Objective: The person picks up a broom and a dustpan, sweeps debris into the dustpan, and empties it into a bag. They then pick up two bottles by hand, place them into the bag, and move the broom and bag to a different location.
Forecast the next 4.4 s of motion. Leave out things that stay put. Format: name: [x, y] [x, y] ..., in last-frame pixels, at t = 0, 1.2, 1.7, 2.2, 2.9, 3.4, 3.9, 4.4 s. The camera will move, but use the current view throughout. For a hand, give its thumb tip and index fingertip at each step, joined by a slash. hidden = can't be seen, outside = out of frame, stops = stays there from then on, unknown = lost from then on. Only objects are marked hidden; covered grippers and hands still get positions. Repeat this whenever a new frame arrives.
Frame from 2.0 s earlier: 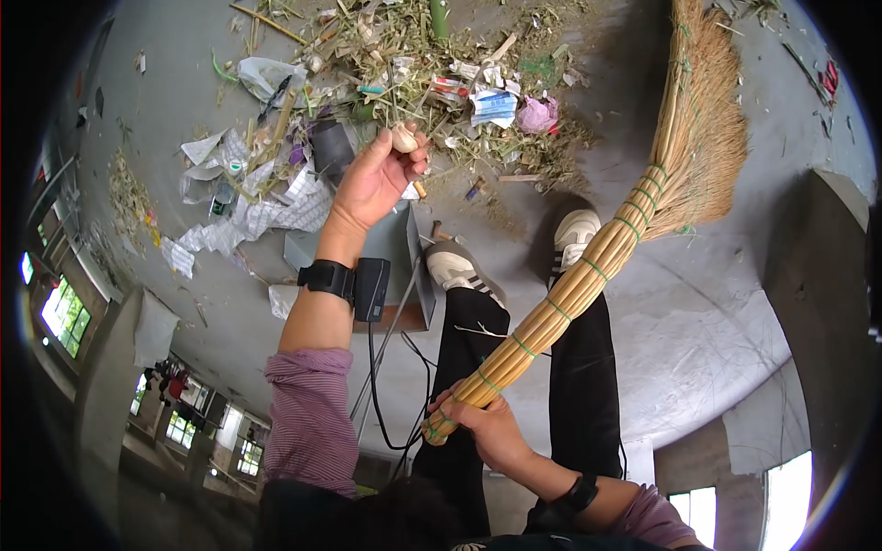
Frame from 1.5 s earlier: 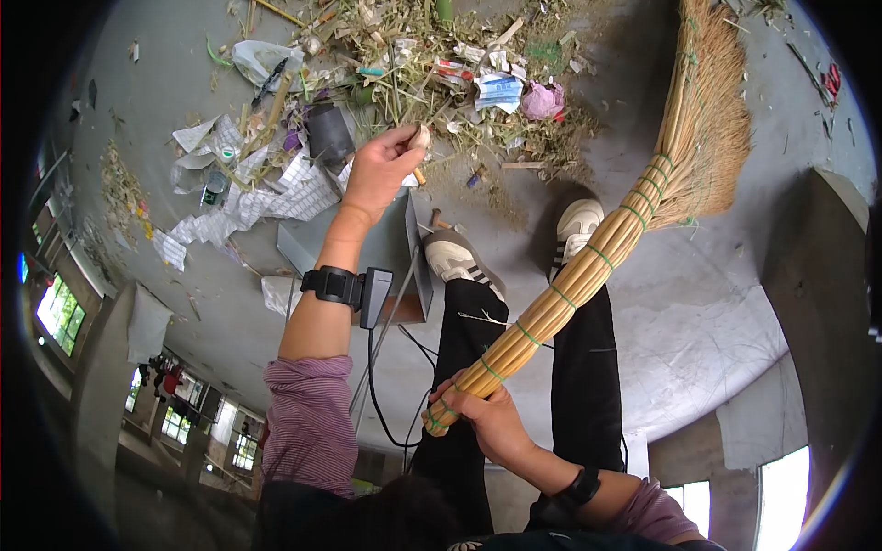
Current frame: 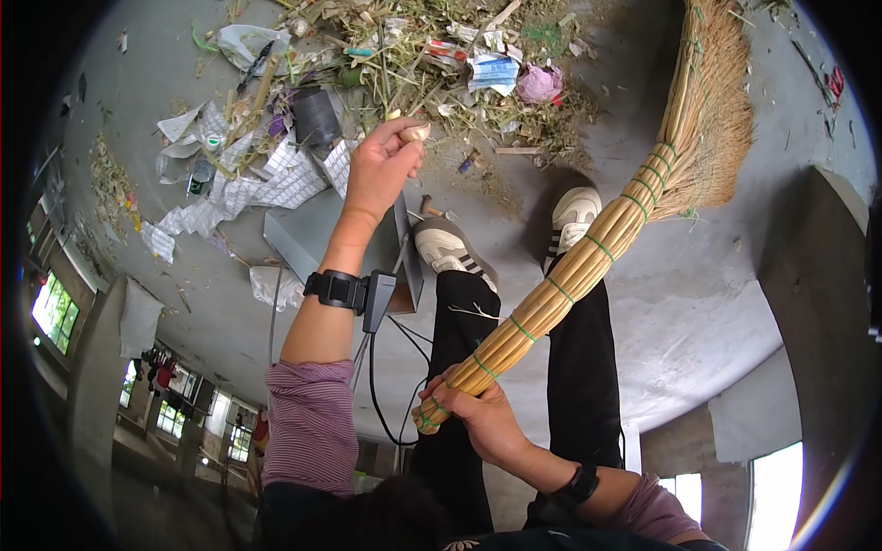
straw broom: [648, 186] [649, 187] [698, 264] hidden hidden hidden [228, 457] [331, 545]
grey metal dustpan with wire handle: [361, 253] [361, 253] [361, 253] [361, 253] [353, 244] [347, 248] [347, 254] [345, 263]
small garlic bulb: [415, 134] [342, 206] hidden hidden hidden hidden hidden hidden
long white printed paper strip: [241, 196] [241, 196] [241, 196] [241, 196] [241, 196] [241, 196] [241, 196] [136, 397]
pile of straw and litter: [441, 58] [441, 58] [441, 58] [441, 58] [308, 73] [293, 84] [325, 88] [308, 131]
left hand: [418, 145]/[421, 127] [340, 192]/[341, 185] [231, 343]/[235, 329] [269, 470]/[268, 460] [290, 472]/[294, 469] [280, 479]/[289, 486] stops
right hand: [440, 396]/[442, 383] [437, 399]/[440, 381] [488, 440]/[493, 428] outside outside unknown

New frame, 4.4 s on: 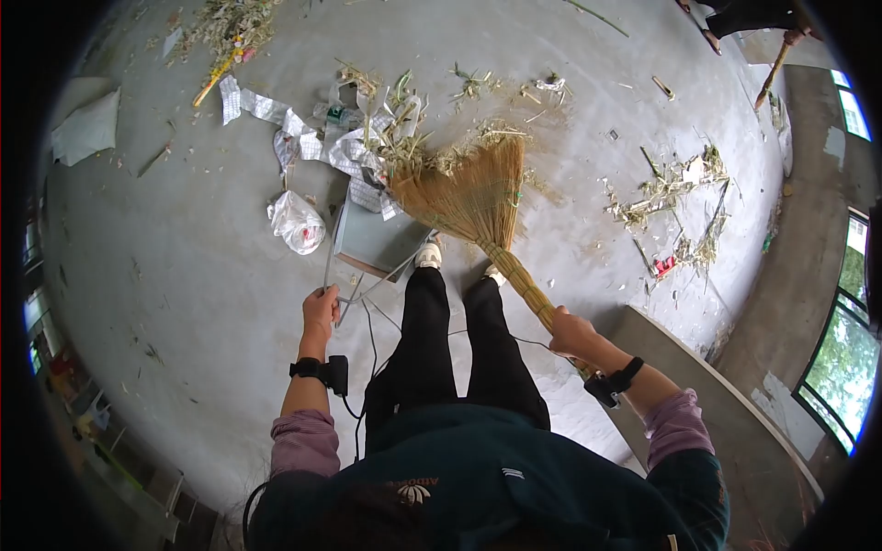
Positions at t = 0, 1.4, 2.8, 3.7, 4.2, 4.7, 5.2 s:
straw broom: [496, 251] [487, 243] [474, 198] [526, 200] [440, 269] [544, 250] [467, 285]
grey metal dustpan with wire handle: [375, 234] [371, 238] [344, 245] [349, 243] [343, 250] [361, 246] [352, 251]
long white printed paper strip: [311, 143] [296, 141] [281, 145] [294, 138] [299, 146] [305, 142] [309, 146]
pile of straw and litter: [407, 163] [397, 180] [401, 192] [396, 190] [346, 234] [381, 221] [352, 251]
left hand: [337, 287]/[335, 297] [335, 286]/[333, 297] [291, 287]/[295, 298] [300, 295]/[303, 306] [295, 292]/[299, 304] [307, 303]/[310, 314] [301, 294]/[304, 304]
right hand: [560, 338]/[565, 323] [564, 326]/[566, 305] [551, 282]/[555, 259] [569, 306]/[578, 289] [523, 341]/[523, 320] [582, 358]/[593, 341] [528, 370]/[536, 353]

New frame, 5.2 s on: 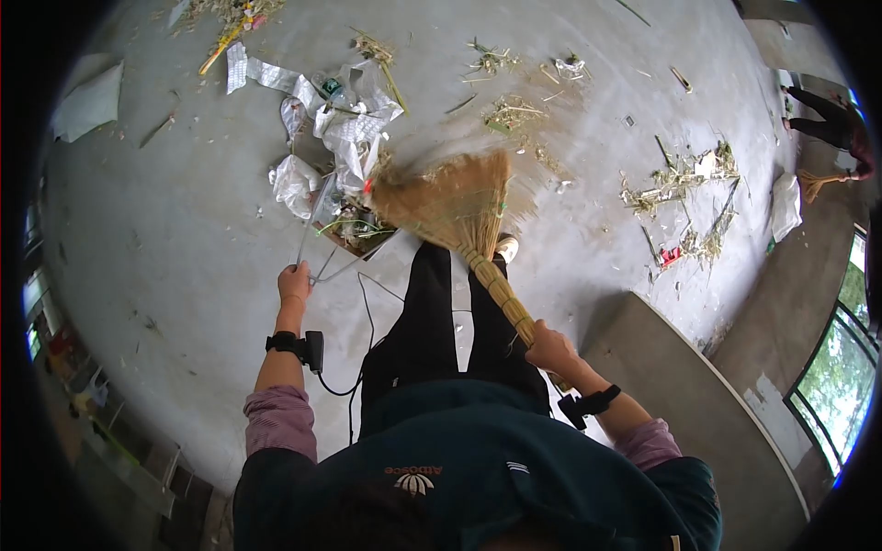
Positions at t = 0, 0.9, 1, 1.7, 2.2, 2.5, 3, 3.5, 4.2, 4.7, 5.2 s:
straw broom: [477, 259] [489, 257] [485, 256] [473, 276] [477, 304] [474, 284] [463, 302] [455, 304] [404, 312] [391, 312] [410, 305]
long white printed paper strip: [320, 110] [296, 104] stops
left hand: [305, 262]/[308, 273] [313, 285]/[317, 286] [352, 288]/[357, 290] [490, 296]/[498, 305] [485, 313]/[511, 320] [507, 313]/[506, 310] [480, 346]/[485, 344] [474, 340]/[475, 339] [420, 342]/[424, 342] [404, 343]/[409, 343] [440, 347]/[449, 349]
right hand: [534, 350]/[543, 333] [538, 344]/[545, 336] [527, 336]/[531, 329] [484, 346]/[484, 323] [494, 335]/[492, 321] [583, 324]/[587, 333] [621, 404]/[620, 406] [606, 429]/[599, 411] [555, 416]/[557, 409] [538, 447]/[535, 438] [429, 318]/[425, 325]

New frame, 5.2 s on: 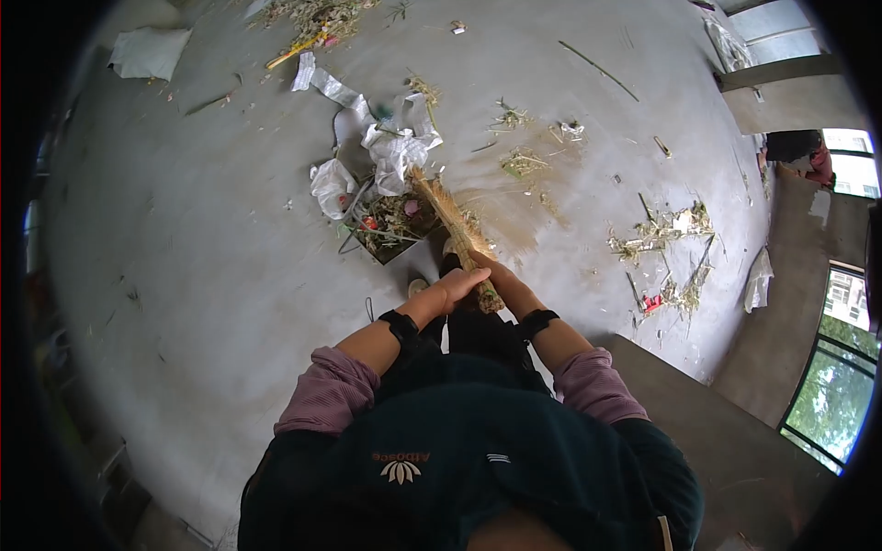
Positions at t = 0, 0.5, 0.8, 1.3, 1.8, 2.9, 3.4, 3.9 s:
straw broom: [463, 240] [519, 219] [501, 156] [487, 216] [528, 176] [445, 217] [482, 139] [442, 211]
grey metal dustpan with wire handle: [389, 225] [391, 223] [389, 226] [384, 232] [391, 238] [388, 252] [389, 248] [381, 271]
long white printed paper strip: [362, 113] [362, 113] [362, 113] [363, 138] [363, 130] [335, 142] [339, 151] [338, 176]
pile of straw and litter: [393, 219] [399, 218] [397, 224] [385, 237] [404, 238] [386, 246] [396, 251] [387, 282]
clear plastic bottle with green label: [383, 112] [383, 112] [383, 112] [382, 109] [390, 111] [377, 173] [385, 175] hidden
left hand: [487, 270]/[490, 283] [360, 224]/[341, 213] [375, 231]/[357, 227] [372, 232]/[358, 231] [371, 237]/[365, 254] [357, 254]/[357, 268] [356, 257]/[361, 270] [353, 277]/[357, 290]
right hand: [475, 257]/[467, 268] [548, 261]/[547, 269] [511, 200]/[514, 205] [548, 263]/[552, 247] [578, 231]/[582, 231] [522, 240]/[528, 242] [542, 200]/[545, 195] [531, 242]/[524, 226]

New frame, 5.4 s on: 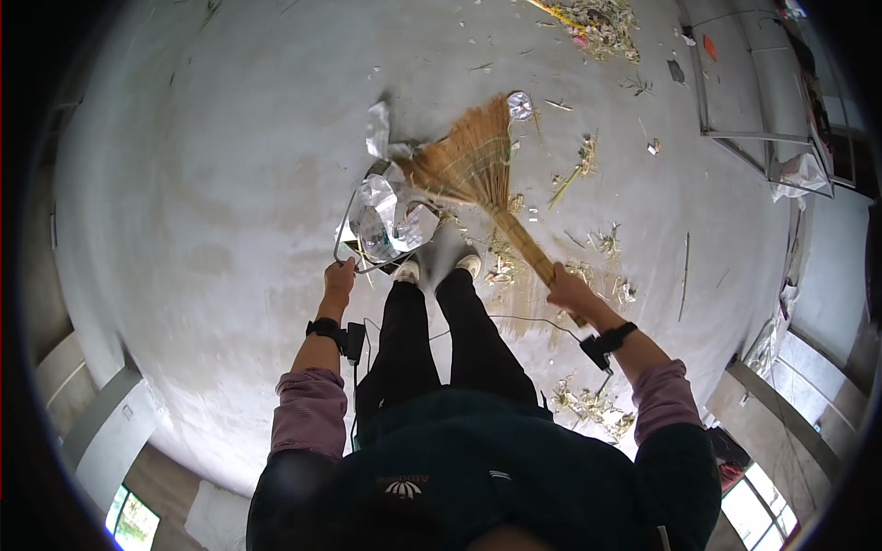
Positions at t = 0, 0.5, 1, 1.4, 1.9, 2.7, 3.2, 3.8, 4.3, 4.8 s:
straw broom: [502, 218] [481, 266] [559, 281] [500, 268] [434, 289] [419, 272] [442, 286] [542, 303] [632, 177] outside
grey metal dustpan with wire handle: [390, 234] [375, 235] [375, 232] [368, 236] [360, 239] [361, 235] [351, 238] [327, 226] [327, 183] [331, 119]
long white printed paper strip: [379, 193] [362, 221] [368, 216] [363, 221] [346, 236] [352, 232] [346, 238] [324, 226] [324, 182] [328, 122]
crumpled white plastic bag: [386, 182] [405, 180] [425, 187] [419, 188] hidden hidden hidden hidden hidden hidden
left hand: [353, 257]/[356, 270] [348, 259]/[350, 272] [340, 258]/[340, 269] [342, 260]/[340, 270] [341, 256]/[339, 263] [333, 251]/[333, 257] [320, 251]/[323, 259] [278, 249]/[283, 256] [255, 217]/[264, 226] [257, 154]/[269, 158]
right hand: [553, 296]/[558, 275] [552, 350]/[556, 330] [582, 390]/[589, 367] [508, 343]/[516, 335] [498, 354]/[503, 333] [486, 344]/[498, 326] [517, 365]/[524, 350] [564, 372]/[560, 373] [610, 231]/[606, 237] [618, 69]/[612, 74]

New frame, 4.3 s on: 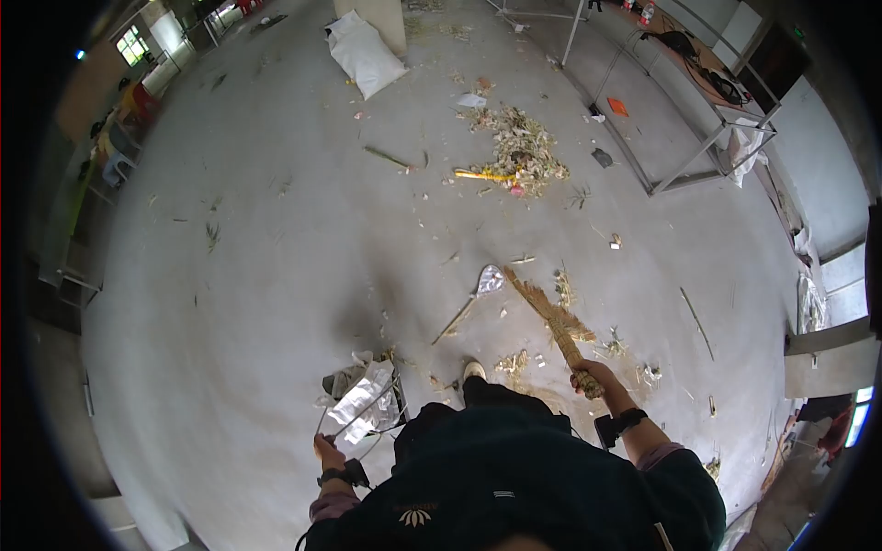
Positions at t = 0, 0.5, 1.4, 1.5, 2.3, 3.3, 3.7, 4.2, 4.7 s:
straw broom: [560, 332] [517, 239] [494, 163] [480, 134] [434, 69] [416, 32] [399, 26] [387, 36] [387, 36]
grey metal dustpan with wire handle: [364, 399] [350, 351] [311, 187] [312, 168] [312, 112] [329, 55] [332, 44] [322, 29] [325, 17]
long white printed paper strip: [361, 399] [349, 354] [308, 189] [310, 169] [311, 112] [325, 56] [328, 45] [322, 29] [325, 17]
left hand: [316, 432]/[326, 437] [304, 387]/[314, 389] [264, 216]/[271, 216] [264, 192]/[270, 192] [275, 126]/[278, 125] [293, 55]/[296, 53] [300, 44]/[302, 43] [319, 32]/[321, 31] [327, 16]/[332, 17]
right hand: [576, 363]/[575, 369] [531, 241]/[528, 248] [477, 119]/[473, 124] [464, 90]/[460, 95] [415, 25]/[411, 29] outside outside [332, 28]/[330, 34] [330, 18]/[326, 21]

